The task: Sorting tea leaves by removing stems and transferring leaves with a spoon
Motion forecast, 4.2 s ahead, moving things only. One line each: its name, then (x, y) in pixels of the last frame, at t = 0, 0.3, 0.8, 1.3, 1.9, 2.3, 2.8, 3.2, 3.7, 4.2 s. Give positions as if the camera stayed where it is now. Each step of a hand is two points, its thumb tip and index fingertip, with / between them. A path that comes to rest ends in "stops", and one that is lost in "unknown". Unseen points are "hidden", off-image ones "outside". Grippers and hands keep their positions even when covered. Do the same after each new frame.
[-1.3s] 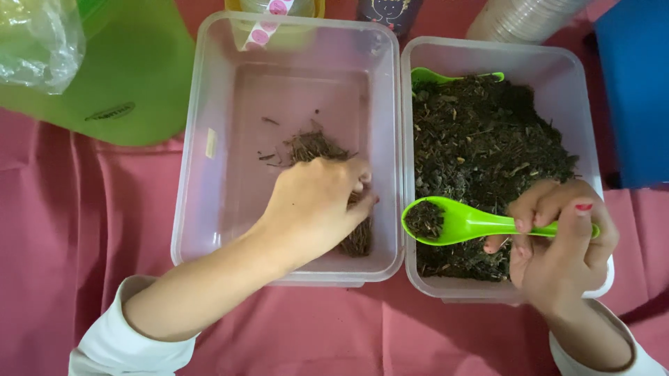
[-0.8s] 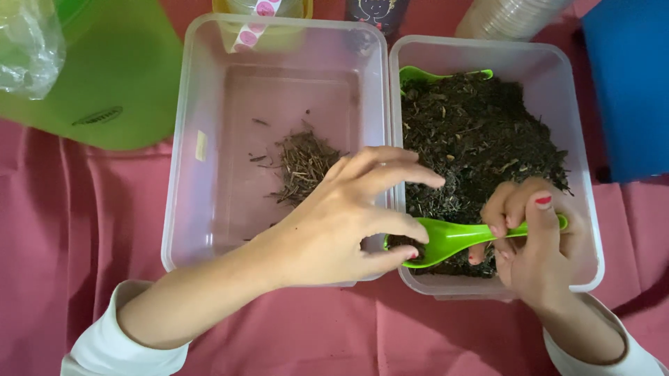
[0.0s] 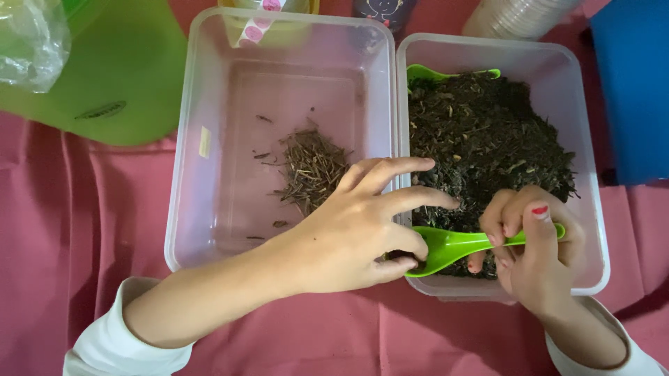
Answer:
green plastic spoon: (464, 243) (464, 244) (466, 243) (469, 242) (476, 233) (480, 232) (478, 237) (483, 231) (580, 194) (598, 136)
left hand: (417, 263)/(413, 266) (414, 266)/(412, 266) (432, 233)/(430, 239) (426, 231)/(440, 237) (359, 180)/(358, 186) (379, 193)/(399, 181) (390, 215)/(425, 237) (395, 235)/(447, 239) (373, 236)/(431, 220) (380, 224)/(439, 208)
right hand: (526, 202)/(508, 237) (519, 207)/(505, 238) (532, 201)/(507, 236) (536, 201)/(516, 233) (572, 194)/(539, 226) (576, 193)/(545, 225) (569, 192)/(541, 227) (581, 190)/(550, 225) (573, 270)/(578, 244) (657, 149)/(627, 140)

